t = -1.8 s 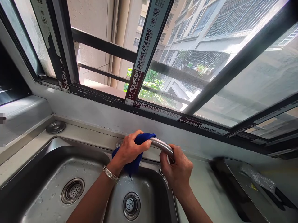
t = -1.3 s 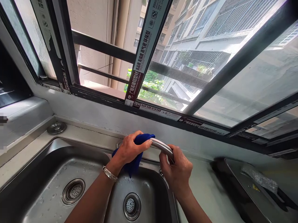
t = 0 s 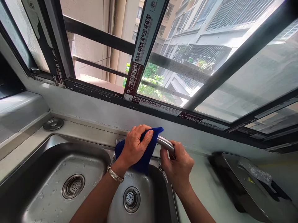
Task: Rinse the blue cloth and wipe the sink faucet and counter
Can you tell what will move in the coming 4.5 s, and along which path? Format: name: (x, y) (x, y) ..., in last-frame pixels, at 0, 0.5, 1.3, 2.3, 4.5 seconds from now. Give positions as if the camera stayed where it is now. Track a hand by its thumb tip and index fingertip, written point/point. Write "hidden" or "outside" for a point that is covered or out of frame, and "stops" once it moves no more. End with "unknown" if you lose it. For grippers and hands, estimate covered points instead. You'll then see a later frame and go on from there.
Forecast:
blue cloth: (141, 152) (134, 152) (143, 152) (138, 151) (132, 153)
left hand: (153, 132)/(154, 135) (147, 133)/(146, 136) (165, 139)/(158, 137) (151, 135)/(148, 137) (127, 132)/(137, 135)

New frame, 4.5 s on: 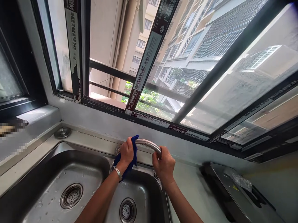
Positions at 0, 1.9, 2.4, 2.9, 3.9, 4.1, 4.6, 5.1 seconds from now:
blue cloth: (131, 156) outside (188, 219) (191, 197) (163, 171) (164, 175) (163, 173) (164, 176)
left hand: (128, 139)/(135, 142) outside (161, 164)/(179, 154) (160, 145)/(161, 146) (164, 145)/(165, 148) stops
right hand: (158, 153)/(157, 152) outside/(188, 221) unknown

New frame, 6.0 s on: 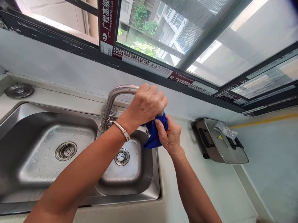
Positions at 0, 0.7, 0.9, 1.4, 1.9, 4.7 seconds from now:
blue cloth: (155, 131) (151, 135) (152, 134) (153, 135) (153, 136) outside
right hand: (157, 120)/(158, 118) (158, 127)/(154, 124) (158, 125)/(155, 125) (152, 121)/(159, 126) (151, 124)/(151, 125) outside

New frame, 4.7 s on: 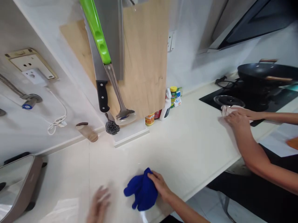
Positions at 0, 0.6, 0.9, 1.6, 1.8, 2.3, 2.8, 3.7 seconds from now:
blue cloth: (142, 190) (152, 180) (147, 156) (137, 179) (138, 180) (137, 178) (136, 188) (145, 146)
right hand: (148, 173)/(147, 178) (158, 178)/(157, 173) (156, 162)/(160, 159) (155, 161)/(155, 154) (151, 160)/(149, 158) (157, 171)/(156, 172) (143, 159)/(141, 157) (171, 149)/(167, 145)

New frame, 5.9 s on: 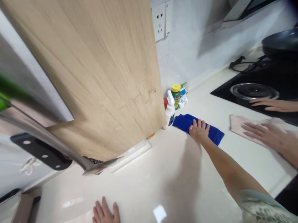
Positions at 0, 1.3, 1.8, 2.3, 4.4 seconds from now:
blue cloth: (197, 128) (230, 189) (171, 171) (133, 186) (172, 141)
right hand: (192, 127)/(195, 121) (237, 196)/(234, 179) (163, 170)/(165, 158) (126, 194)/(124, 179) (164, 144)/(168, 136)

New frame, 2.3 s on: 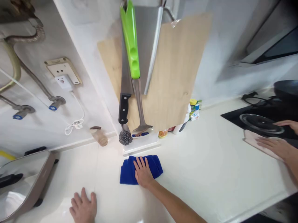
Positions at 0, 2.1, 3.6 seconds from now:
blue cloth: (141, 169) (180, 144) (209, 209)
right hand: (134, 174)/(134, 162) (172, 145)/(177, 139) (198, 209)/(206, 198)

